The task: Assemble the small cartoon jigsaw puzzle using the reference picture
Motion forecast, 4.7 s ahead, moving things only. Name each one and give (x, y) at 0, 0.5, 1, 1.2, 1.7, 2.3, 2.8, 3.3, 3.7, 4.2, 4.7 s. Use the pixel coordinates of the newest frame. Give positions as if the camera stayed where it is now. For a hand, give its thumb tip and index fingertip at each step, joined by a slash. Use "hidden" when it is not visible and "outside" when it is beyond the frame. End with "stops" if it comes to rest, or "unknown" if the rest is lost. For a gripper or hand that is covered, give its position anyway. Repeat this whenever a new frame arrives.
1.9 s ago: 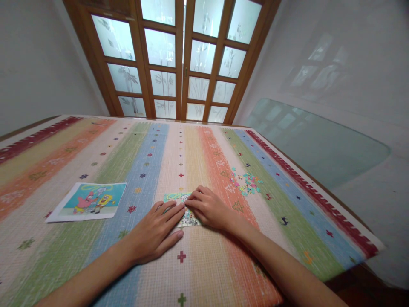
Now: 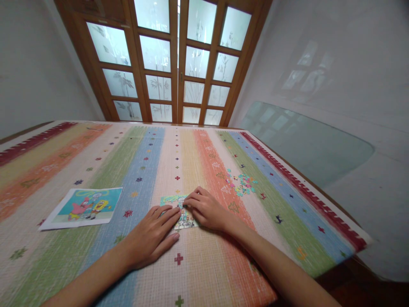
left hand: (176, 235)/(185, 216) (176, 234)/(185, 215) (175, 234)/(185, 217) (175, 235)/(186, 219) (175, 235)/(186, 219) (176, 235)/(184, 219) (176, 235)/(184, 219) (175, 236)/(183, 221) (174, 235)/(184, 221) (172, 233)/(182, 224) (159, 228)/(177, 224)
right hand: (189, 208)/(182, 208) (186, 211)/(180, 210) (195, 207)/(184, 204) (196, 207)/(184, 204) (194, 205)/(185, 207) (192, 207)/(185, 208) (191, 206)/(185, 208) (192, 207)/(183, 206) (233, 175)/(227, 173) (251, 178)/(243, 176) (257, 180)/(248, 181)

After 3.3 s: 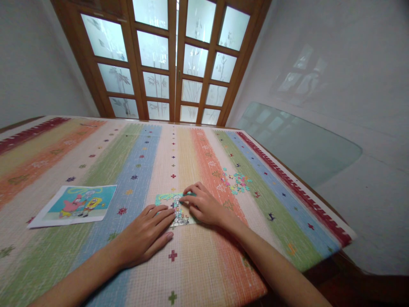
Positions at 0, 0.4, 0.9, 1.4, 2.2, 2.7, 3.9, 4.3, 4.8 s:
left hand: (170, 234)/(179, 219) (169, 233)/(179, 219) (167, 230)/(177, 222) (153, 226)/(172, 222) (164, 225)/(157, 241) (147, 226)/(163, 225) (150, 227)/(163, 225) (153, 227)/(167, 224) (155, 226)/(168, 222)
right hand: (188, 205)/(179, 204) (228, 174)/(223, 172) (247, 178)/(238, 175) (252, 179)/(244, 180) (252, 179)/(242, 179) (243, 179)/(238, 179) (244, 184)/(241, 186) (244, 186)/(242, 186) (240, 192)/(240, 190)

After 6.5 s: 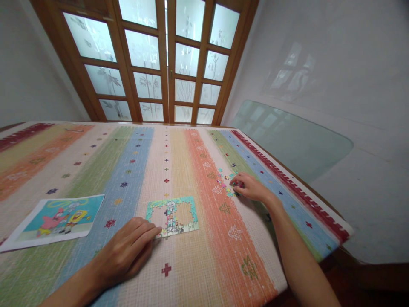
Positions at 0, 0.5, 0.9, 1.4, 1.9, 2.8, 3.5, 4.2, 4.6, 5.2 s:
left hand: (147, 239)/(161, 234) (148, 239)/(160, 233) (147, 240)/(161, 234) (149, 240)/(162, 236) (151, 240)/(161, 240) stops
right hand: (235, 187)/(230, 187) (226, 186)/(226, 186) (240, 177)/(234, 173) (250, 179)/(242, 173) (250, 182)/(243, 177) (252, 185)/(244, 180) (260, 182)/(248, 176) (238, 179)/(233, 177) (238, 180)/(235, 181) (233, 177)/(235, 179)

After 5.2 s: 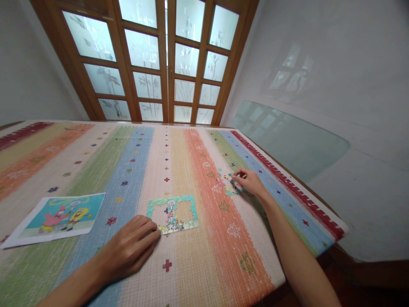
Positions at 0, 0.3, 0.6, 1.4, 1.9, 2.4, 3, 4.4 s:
small turquoise puzzle piece: (231, 176) (207, 178) (178, 202) (171, 207) (164, 208) stops
left hand: (153, 238)/(162, 239) (153, 235)/(162, 236) (153, 230)/(163, 224) (155, 228)/(164, 220) (154, 228)/(164, 220) (155, 229)/(166, 221) (156, 231)/(168, 217) (157, 231)/(170, 216)
right hand: (232, 176)/(234, 178) (210, 180)/(209, 181) (179, 204)/(178, 204) (176, 212)/(170, 215) (170, 222)/(164, 216) (169, 222)/(161, 215) (171, 220)/(163, 212) (166, 224)/(165, 215)

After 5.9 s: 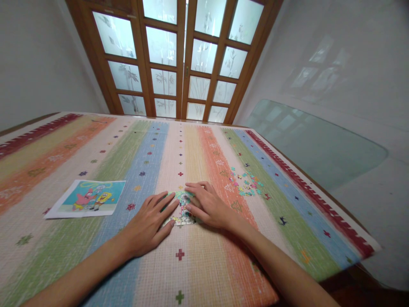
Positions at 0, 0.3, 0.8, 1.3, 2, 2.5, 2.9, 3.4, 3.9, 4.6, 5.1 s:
small multicolored puzzle piece: hidden hidden hidden hidden hidden hidden hidden hidden (249, 173) (248, 172) (212, 180)
right hand: (187, 208)/(182, 190) (193, 204)/(187, 192) (199, 216)/(193, 199) (196, 218)/(192, 202) (197, 217)/(193, 205) (197, 216)/(194, 206) (203, 203)/(200, 198) (253, 171)/(251, 169) (250, 173)/(248, 174) (249, 171)/(250, 172) (213, 184)/(211, 182)

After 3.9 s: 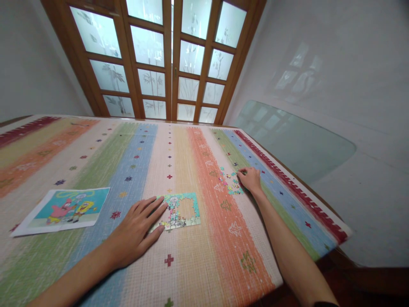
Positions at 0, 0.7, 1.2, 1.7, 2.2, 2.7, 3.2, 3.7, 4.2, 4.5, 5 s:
small multicolored puzzle piece: (238, 172) (236, 171) (200, 182) (176, 207) stops
right hand: (238, 172)/(237, 173) (237, 171)/(238, 171) (202, 185)/(200, 184) (181, 209)/(176, 210) (186, 217)/(177, 220) (186, 215)/(178, 218) (187, 216)/(178, 219) (185, 216)/(176, 218) stops

